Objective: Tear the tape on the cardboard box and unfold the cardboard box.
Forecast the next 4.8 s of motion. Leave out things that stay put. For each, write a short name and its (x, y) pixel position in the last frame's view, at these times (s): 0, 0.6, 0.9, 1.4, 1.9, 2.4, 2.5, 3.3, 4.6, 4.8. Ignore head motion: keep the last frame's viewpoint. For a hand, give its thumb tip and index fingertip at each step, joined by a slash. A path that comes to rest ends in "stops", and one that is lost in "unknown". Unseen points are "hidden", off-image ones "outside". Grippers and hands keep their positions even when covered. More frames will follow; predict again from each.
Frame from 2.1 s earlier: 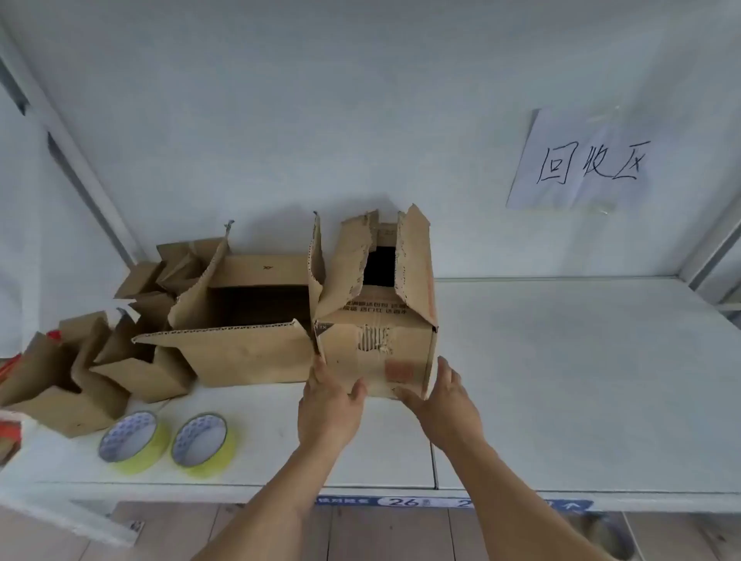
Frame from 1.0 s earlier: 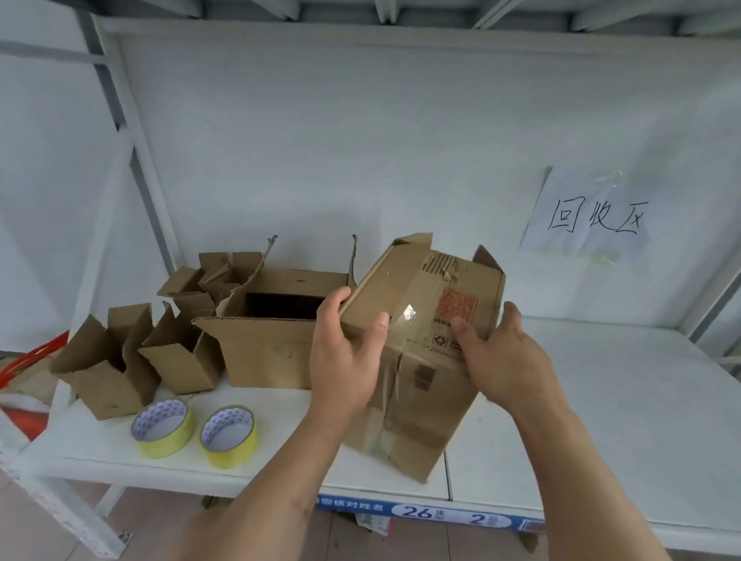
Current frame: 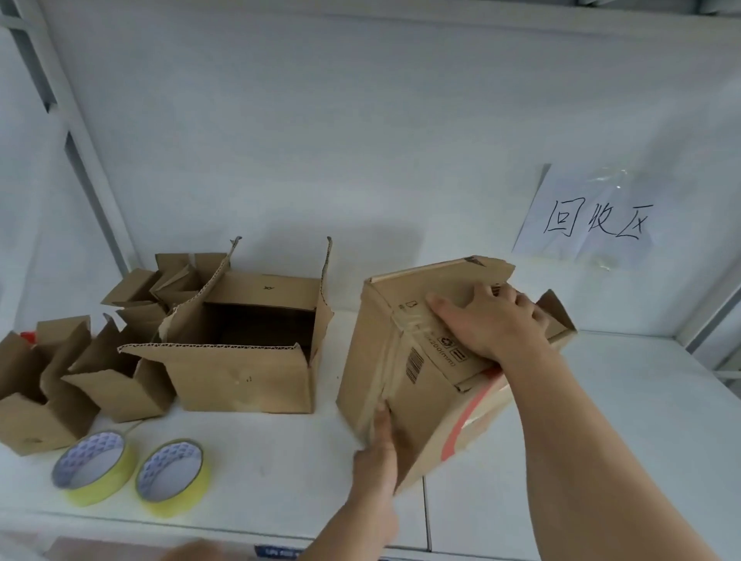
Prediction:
cardboard box with red print: (434, 364) (455, 357) (456, 365) (442, 356) (420, 384) (417, 380) (418, 379) (419, 382) (417, 377) (416, 376)
strip of clear packing tape: (380, 376) (380, 376) (380, 376) (380, 376) (380, 376) (380, 376) (380, 376) (380, 376) (416, 343) (415, 342)
left hand: (379, 393)/(382, 445) (417, 313)/(402, 318) (434, 355)/(411, 328) (431, 338)/(419, 317) (424, 377)/(402, 346) (411, 432)/(393, 375) (416, 427)/(391, 375) (421, 422)/(392, 375) (403, 381)/(396, 379) (401, 382)/(397, 378)
right hand: (430, 295)/(475, 290) (474, 372)/(500, 378) (470, 443)/(472, 421) (495, 389)/(503, 387) (454, 435)/(480, 378) (431, 427)/(469, 384) (431, 423)/(469, 383) (436, 432)/(469, 384) (422, 408)/(432, 382) (423, 406)/(434, 381)

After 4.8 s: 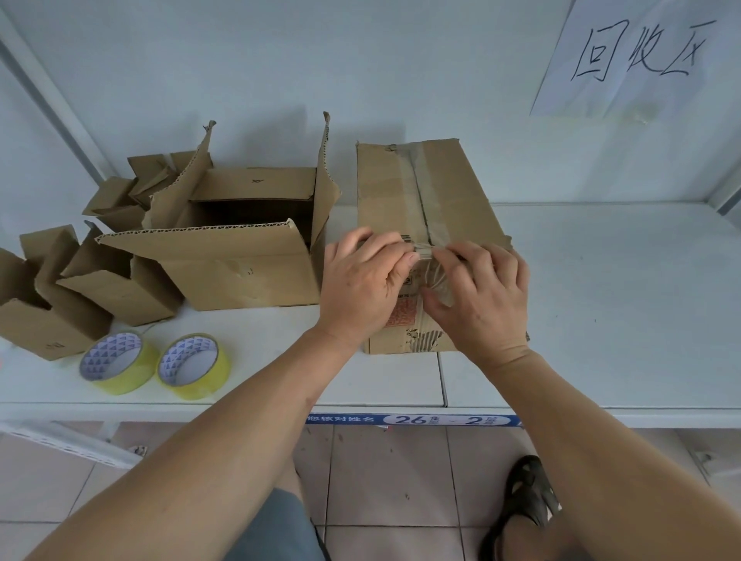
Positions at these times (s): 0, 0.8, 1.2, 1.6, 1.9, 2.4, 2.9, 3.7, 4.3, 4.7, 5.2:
cardboard box with red print: (425, 243) (432, 247) (432, 248) (432, 248) (432, 249) (433, 245) (431, 243) (442, 251) stops
strip of clear packing tape: (421, 208) (434, 214) (434, 214) (434, 214) (433, 214) (432, 216) (431, 213) (449, 199) (435, 196) (446, 191) (443, 185)
left hand: (408, 248)/(404, 248) (441, 284)/(404, 246) (439, 278)/(404, 247) (428, 287)/(419, 250) (422, 279)/(415, 280) (418, 280)/(422, 280) (424, 274)/(417, 281) (430, 252)/(412, 249) (401, 235)/(407, 242) (411, 225)/(406, 233) (446, 244)/(415, 238)
right hand: (434, 274)/(444, 247) (470, 290)/(479, 241) (467, 289)/(474, 241) (465, 291)/(473, 242) (461, 291)/(471, 244) (453, 284)/(460, 271) (442, 278)/(446, 274) (473, 204)/(460, 190) (439, 217)/(448, 231) (456, 217)/(432, 214) (447, 199)/(463, 203)

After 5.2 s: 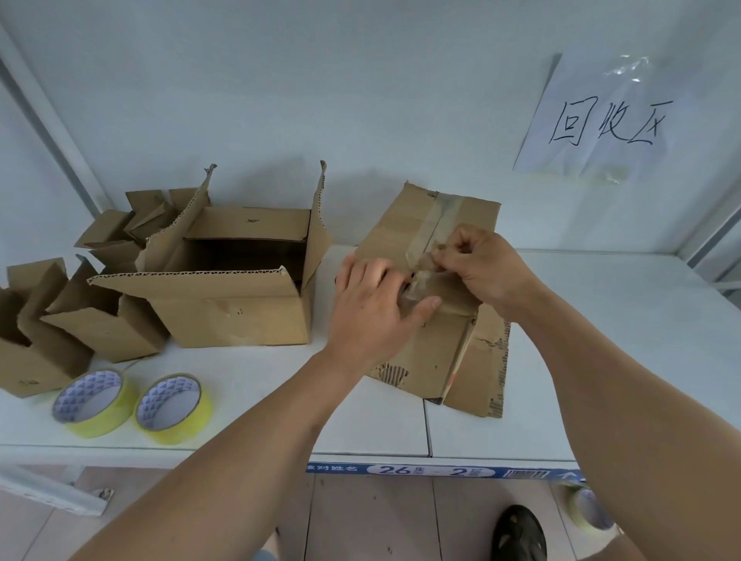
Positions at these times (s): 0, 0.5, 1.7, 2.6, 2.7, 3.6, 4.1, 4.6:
cardboard box with red print: (428, 301) (435, 300) (443, 316) (456, 341) (458, 340) (461, 335) (454, 337) (460, 331)
strip of clear packing tape: (431, 241) (438, 240) (465, 237) (507, 254) (502, 255) (560, 252) (559, 251) (604, 257)
left hand: (432, 296)/(403, 288) (422, 272)/(427, 283) (429, 271)/(414, 274) (450, 269)/(414, 257) (462, 252)/(444, 251) (462, 273)/(458, 281) (517, 256)/(514, 250) (560, 237)/(573, 241)
right hand: (434, 254)/(448, 259) (444, 279)/(413, 278) (464, 252)/(461, 252) (517, 234)/(508, 236) (504, 240)/(487, 244) (575, 239)/(569, 235) (560, 250)/(554, 253) (595, 257)/(591, 253)

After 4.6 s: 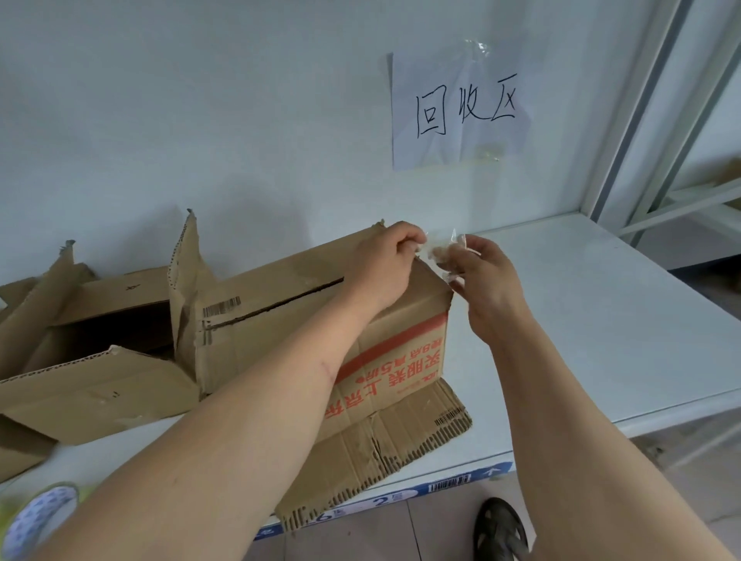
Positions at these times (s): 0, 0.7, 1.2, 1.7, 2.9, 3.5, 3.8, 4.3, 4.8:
cardboard box with red print: (336, 359) (336, 362) (333, 364) (320, 372) (306, 351) (282, 319) (266, 321) (265, 348) (291, 336)
strip of clear packing tape: (440, 252) (443, 264) (486, 280) (497, 411) (530, 423) stops
left hand: (410, 238)/(425, 238) (430, 252)/(443, 253) (450, 264)/(441, 233) (374, 296)/(354, 293) (293, 243)/(328, 264) (230, 250)/(262, 276) (188, 323)/(234, 326) (158, 283)/(239, 337) (241, 284)/(232, 314)
right hand: (451, 248)/(450, 244) (452, 254)/(441, 253) (505, 272)/(502, 274) (495, 412)/(494, 400) (342, 295)/(361, 268) (352, 244)/(331, 265) (286, 243)/(293, 247) (172, 316)/(177, 311) (348, 286)/(346, 304)

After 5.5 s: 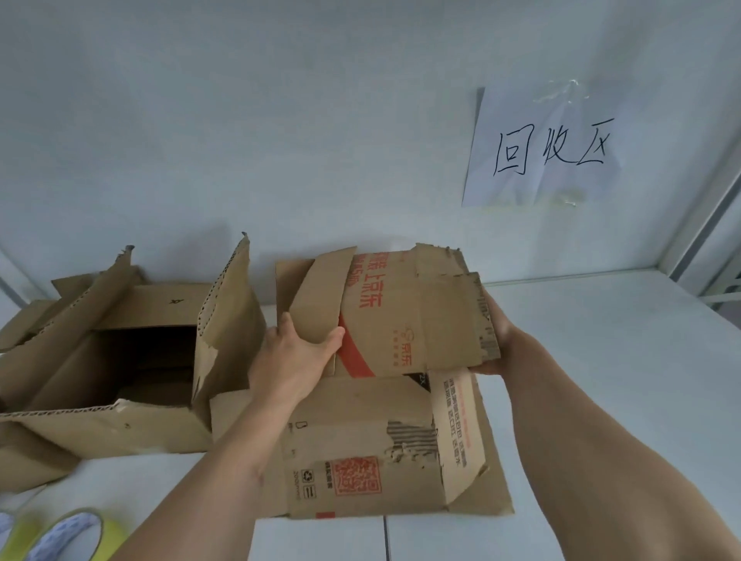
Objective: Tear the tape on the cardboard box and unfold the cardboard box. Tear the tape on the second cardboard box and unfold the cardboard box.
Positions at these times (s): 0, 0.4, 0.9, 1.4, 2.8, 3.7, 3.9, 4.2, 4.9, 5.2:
cardboard box with red print: (376, 376) (360, 367) (350, 411) (351, 420) (364, 424) (574, 384) (582, 388) (617, 392) (612, 397) (609, 384)
left hand: (340, 323)/(283, 308) (335, 322)/(280, 311) (315, 340)/(317, 369) (278, 354)/(288, 332) (316, 352)/(267, 362) (452, 314)/(445, 308) (467, 322)/(460, 318) (480, 332)/(473, 329) (509, 335)/(501, 330) (499, 339)/(493, 343)

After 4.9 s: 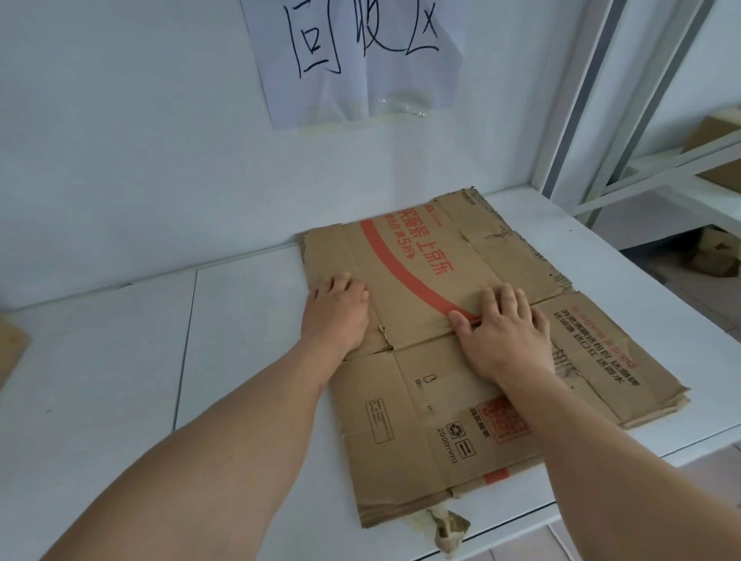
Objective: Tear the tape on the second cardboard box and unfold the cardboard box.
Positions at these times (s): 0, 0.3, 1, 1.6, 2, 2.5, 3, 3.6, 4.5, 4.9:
cardboard box with red print: (463, 341) (451, 329) (401, 324) stops
plain brown cardboard box with white labels: (10, 347) (10, 347) outside outside (38, 379) (114, 331) (188, 310) (184, 303) (187, 304) (157, 398)
left hand: (358, 287)/(356, 282) (340, 294)/(341, 300) outside outside outside outside outside outside outside outside
right hand: (455, 308)/(487, 283) (426, 306)/(447, 285) outside outside outside outside outside outside outside outside/(119, 416)

